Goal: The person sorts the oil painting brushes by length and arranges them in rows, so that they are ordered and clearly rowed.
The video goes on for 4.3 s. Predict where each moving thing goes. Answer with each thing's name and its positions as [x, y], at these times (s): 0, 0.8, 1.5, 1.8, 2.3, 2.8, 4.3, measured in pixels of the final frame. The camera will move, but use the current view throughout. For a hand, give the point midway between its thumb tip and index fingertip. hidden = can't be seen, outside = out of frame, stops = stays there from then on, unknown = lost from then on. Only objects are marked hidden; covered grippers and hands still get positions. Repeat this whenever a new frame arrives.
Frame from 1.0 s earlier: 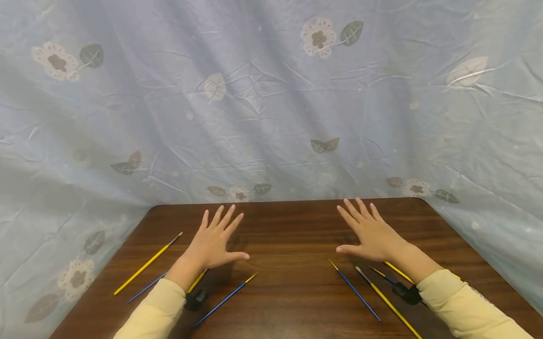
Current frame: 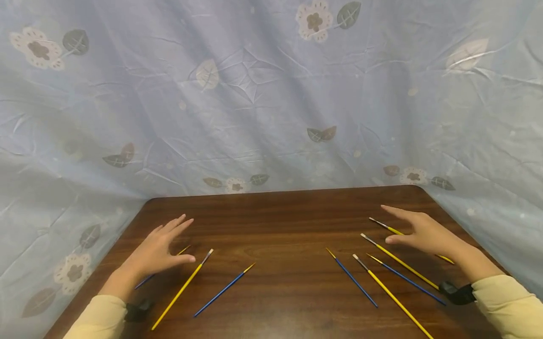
yellow paintbrush with wide tip: [146, 256] [146, 256] [146, 256] [147, 254] [146, 254] [146, 254] [161, 244]
left hand: [194, 238] [150, 243] [148, 250] [149, 251] [150, 252] [150, 252] [164, 242]
right hand: [381, 222] [407, 231] [405, 240] [405, 239] [405, 240] [406, 240] [401, 226]

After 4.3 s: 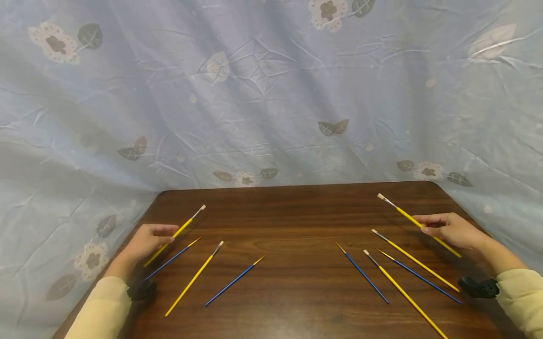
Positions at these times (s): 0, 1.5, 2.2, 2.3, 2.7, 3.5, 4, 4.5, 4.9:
yellow paintbrush with wide tip: [175, 235] [257, 220] [282, 215] [282, 214] stops
yellow paintbrush with wide tip: [418, 225] [338, 213] [311, 210] [309, 210] [306, 209] stops
left hand: [177, 233] [258, 216] [282, 210] [282, 209] stops
right hand: [414, 222] [335, 211] [308, 208] [307, 208] [303, 207] stops

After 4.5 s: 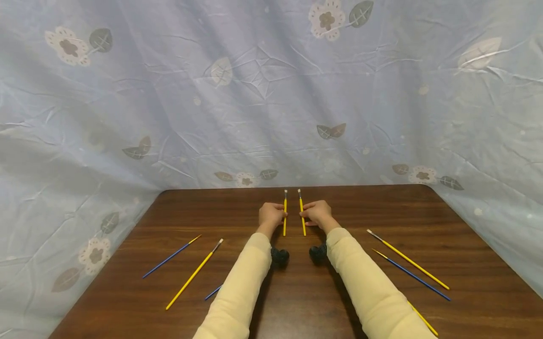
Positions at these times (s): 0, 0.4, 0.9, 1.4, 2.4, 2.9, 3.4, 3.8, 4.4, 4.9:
left hand: [285, 210] [285, 210] [285, 210] [285, 209] [284, 202] [263, 204] [244, 217] [223, 230] [203, 252] [204, 259]
right hand: [300, 210] [299, 210] [300, 209] [300, 208] [317, 198] [339, 198] [358, 204] [373, 215] [396, 232] [397, 242]

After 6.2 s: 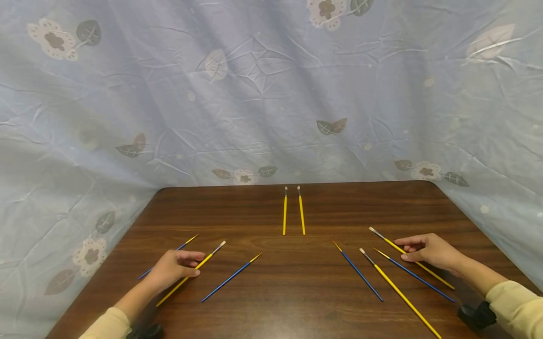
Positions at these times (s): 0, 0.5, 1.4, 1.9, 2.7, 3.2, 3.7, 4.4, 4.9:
slim yellow paintbrush: [192, 273] [192, 271] [191, 269] [191, 263] [208, 245] [224, 234] [242, 228] [258, 216] [262, 212]
slim yellow paintbrush: [411, 257] [411, 255] [411, 254] [411, 249] [398, 237] [380, 229] [359, 218] [333, 209] [322, 210]
left hand: [204, 264] [203, 263] [202, 261] [201, 253] [214, 234] [228, 222] [244, 217] [260, 208] [263, 203]
right hand: [396, 249] [397, 248] [397, 249] [398, 243] [387, 230] [371, 220] [351, 209] [329, 201] [319, 201]

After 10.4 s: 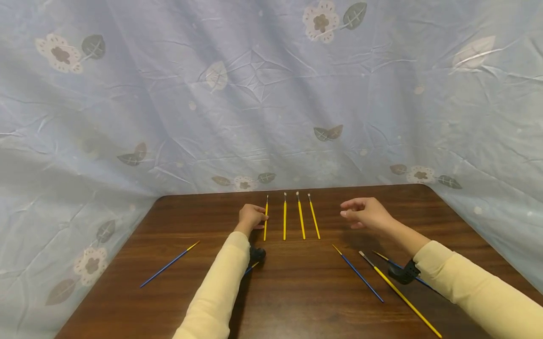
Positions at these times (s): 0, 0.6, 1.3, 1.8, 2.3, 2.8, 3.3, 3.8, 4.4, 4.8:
long yellow paintbrush: [400, 294] [400, 294] [400, 294] [399, 295] [398, 293] [400, 289] [390, 270] [373, 237] [349, 211] [338, 208]
right hand: [340, 210] [367, 242] [383, 272] [380, 279] [380, 280] [383, 276] [375, 257] [362, 226] [342, 201] [334, 199]

